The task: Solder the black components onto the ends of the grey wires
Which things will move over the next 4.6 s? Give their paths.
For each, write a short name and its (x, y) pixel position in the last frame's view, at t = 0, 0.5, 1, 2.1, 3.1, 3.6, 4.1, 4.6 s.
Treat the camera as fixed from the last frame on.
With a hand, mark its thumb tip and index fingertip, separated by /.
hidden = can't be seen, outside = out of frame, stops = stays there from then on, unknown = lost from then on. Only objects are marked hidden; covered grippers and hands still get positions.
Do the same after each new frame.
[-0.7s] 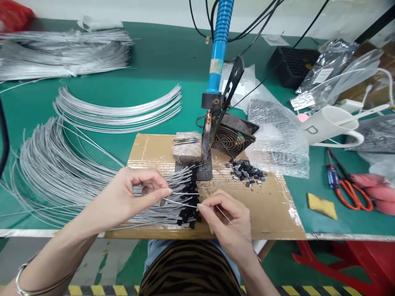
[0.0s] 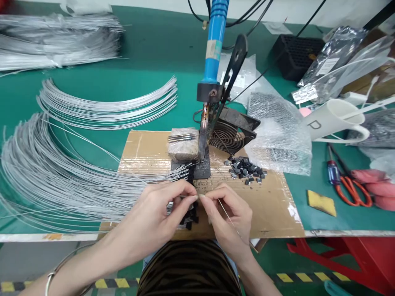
pair of grey wires: (116, 160) (128, 158) (126, 166) stops
thin solder wire: (230, 219) (231, 216) (223, 196) (230, 209) (234, 201) (233, 198) (231, 204) (229, 205)
left hand: (192, 197)/(194, 202) (200, 194)/(192, 209) (194, 188)/(192, 199) (195, 189)/(192, 198) (193, 189)/(192, 199) (192, 188)/(192, 196) (190, 187)/(190, 194) (188, 188)/(189, 194)
right hand: (203, 196)/(205, 208) (199, 200)/(204, 210) (226, 184)/(203, 190) (203, 192)/(197, 189) (203, 191)/(199, 192) (205, 188)/(199, 190) (204, 187)/(197, 186) (201, 189)/(195, 190)

